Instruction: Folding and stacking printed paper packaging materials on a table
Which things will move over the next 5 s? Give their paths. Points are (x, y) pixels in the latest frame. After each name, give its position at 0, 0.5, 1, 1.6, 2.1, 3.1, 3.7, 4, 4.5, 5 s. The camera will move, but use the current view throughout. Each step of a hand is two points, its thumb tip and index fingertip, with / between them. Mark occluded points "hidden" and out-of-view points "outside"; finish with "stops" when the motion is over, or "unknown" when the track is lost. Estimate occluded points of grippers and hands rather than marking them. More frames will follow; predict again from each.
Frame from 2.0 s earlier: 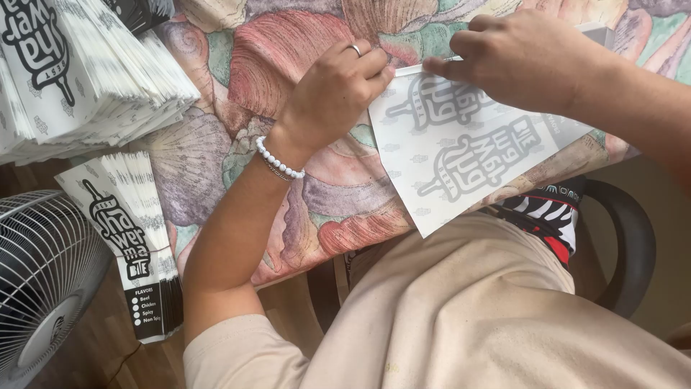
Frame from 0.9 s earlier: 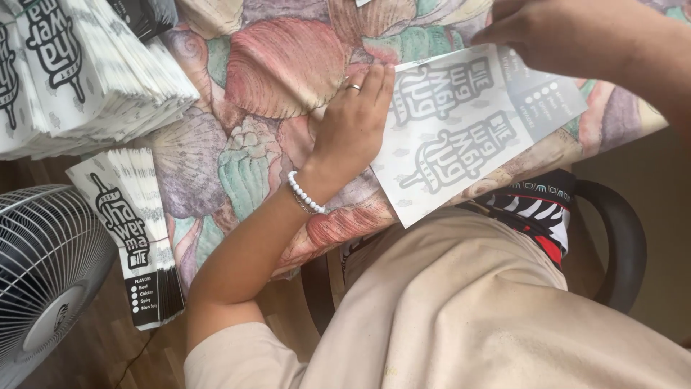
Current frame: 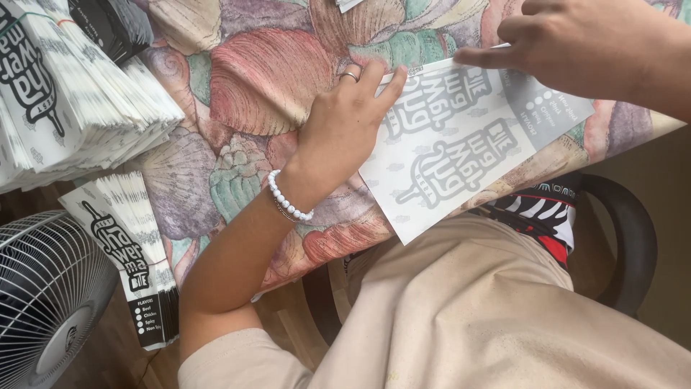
printed shawarma paper wrapper: (466, 135) (466, 132) (467, 133) (464, 126) (454, 136) (455, 131) (511, 59) (512, 57) (473, 84) (445, 103)
left hand: (363, 103)/(400, 70) (372, 107)/(409, 69) (375, 108)/(410, 69) (381, 105)/(402, 62) (361, 94)/(382, 76) (443, 90)/(428, 51) (428, 85)/(427, 74) (430, 98)/(431, 86) (362, 120)/(360, 73) (355, 89)/(360, 79)
right hand: (537, 41)/(460, 58) (537, 38)/(477, 53) (531, 51)/(518, 53) (627, 40)/(597, 40) (499, 56)/(494, 72) (538, 44)/(529, 52) (583, 59)/(589, 25) (554, 47)/(566, 38) unknown

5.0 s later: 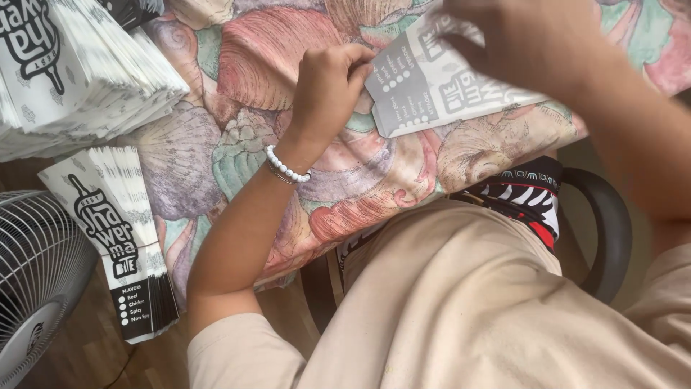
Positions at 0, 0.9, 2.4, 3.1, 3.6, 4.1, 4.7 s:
printed shawarma paper wrapper: (459, 81) (505, 62) (495, 71) (495, 77) (491, 76) (490, 81) (487, 83)
left hand: (375, 68)/(381, 58) (395, 124)/(398, 121) (393, 126)/(396, 127) (384, 125)/(395, 129) (386, 125)/(402, 123) (392, 126)/(407, 125) (389, 121)/(426, 109)

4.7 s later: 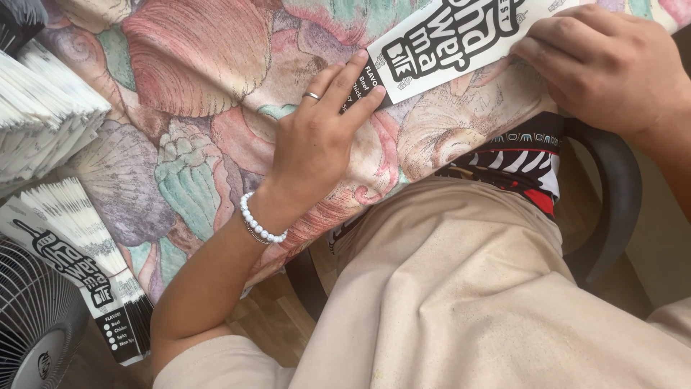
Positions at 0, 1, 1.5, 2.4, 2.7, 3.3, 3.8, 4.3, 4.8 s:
printed shawarma paper wrapper: (451, 41) (448, 39) (438, 36) (454, 32) (461, 31) (463, 29) (461, 18) (456, 21) (445, 28)
left hand: (338, 108)/(379, 86) (352, 113)/(380, 88) (361, 113)/(384, 88) (364, 118)/(419, 80) (370, 112)/(405, 68) (369, 118)/(417, 76) (372, 114)/(400, 71) (353, 104)/(367, 64) (362, 100)/(357, 61)
right hand: (538, 41)/(522, 44) (463, 53)/(433, 32) outside/(446, 4) (527, 58)/(529, 51) (541, 32)/(554, 42) outside (483, 71)/(478, 46) (526, 39)/(541, 14) (448, 17)/outside

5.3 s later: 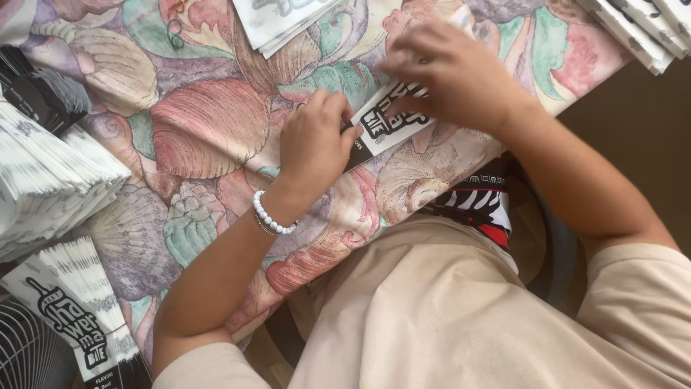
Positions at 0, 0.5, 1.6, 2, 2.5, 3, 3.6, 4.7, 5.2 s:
printed shawarma paper wrapper: (283, 15) (283, 15) (283, 15) outside outside outside outside outside outside
left hand: (360, 128)/(343, 117) (331, 116)/(328, 121) (286, 55)/(252, 8) (273, 42)/(263, 27) (276, 44)/(269, 30) (268, 24)/(250, 8) (263, 18)/(256, 19) (270, 8)/(249, 18) unknown
right hand: (387, 104)/(377, 70) (532, 29)/(518, 34) outside (301, 29)/(296, 23) outside/(300, 13) (283, 17)/(289, 19) (289, 10)/(289, 8) unknown

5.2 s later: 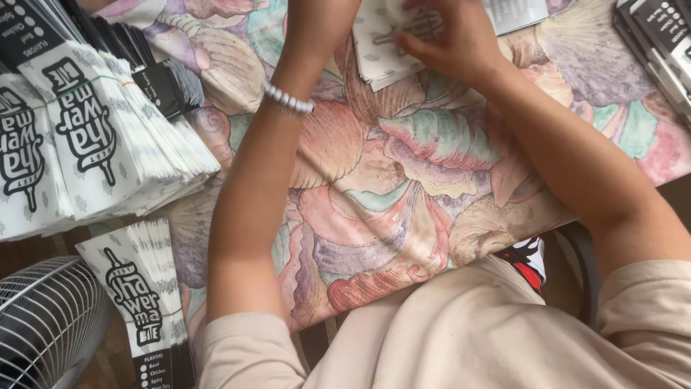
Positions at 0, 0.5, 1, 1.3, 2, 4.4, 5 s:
printed shawarma paper wrapper: (445, 44) (456, 64) (473, 65) (486, 78) (484, 84) (487, 168) (468, 174)
right hand: (409, 36)/(422, 7) (563, 13)/(552, 42) (546, 47)/(573, 22) unknown

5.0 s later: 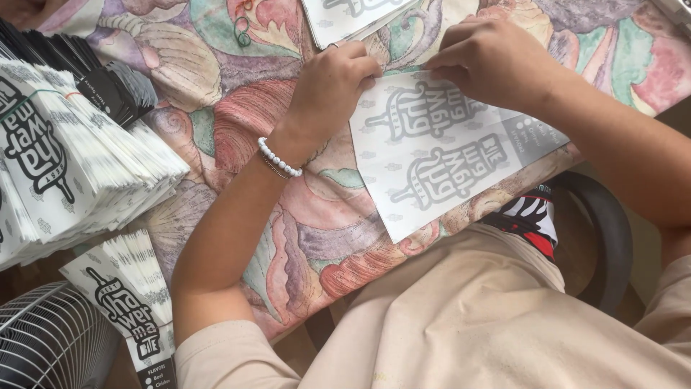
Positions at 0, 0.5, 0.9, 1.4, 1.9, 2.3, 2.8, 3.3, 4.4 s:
printed shawarma paper wrapper: (453, 146) (453, 148) (453, 148) (454, 146) (463, 146) (465, 146) (467, 153) (466, 154) (445, 151)
left hand: (372, 77)/(373, 78) (365, 81)/(367, 84) (366, 81)/(364, 94) (339, 85)/(328, 93) (363, 112)/(381, 82) (361, 117)/(383, 87) (365, 119)/(406, 91) (374, 116)/(422, 85) (371, 107)/(399, 79)
right hand: (432, 70)/(429, 71) (444, 89)/(412, 79) (453, 79)/(408, 84) (455, 69)/(396, 81) (481, 71)/(434, 81) (519, 60)/(496, 75) (535, 81)/(470, 85) (544, 77)/(479, 82) (482, 97)/(462, 87)

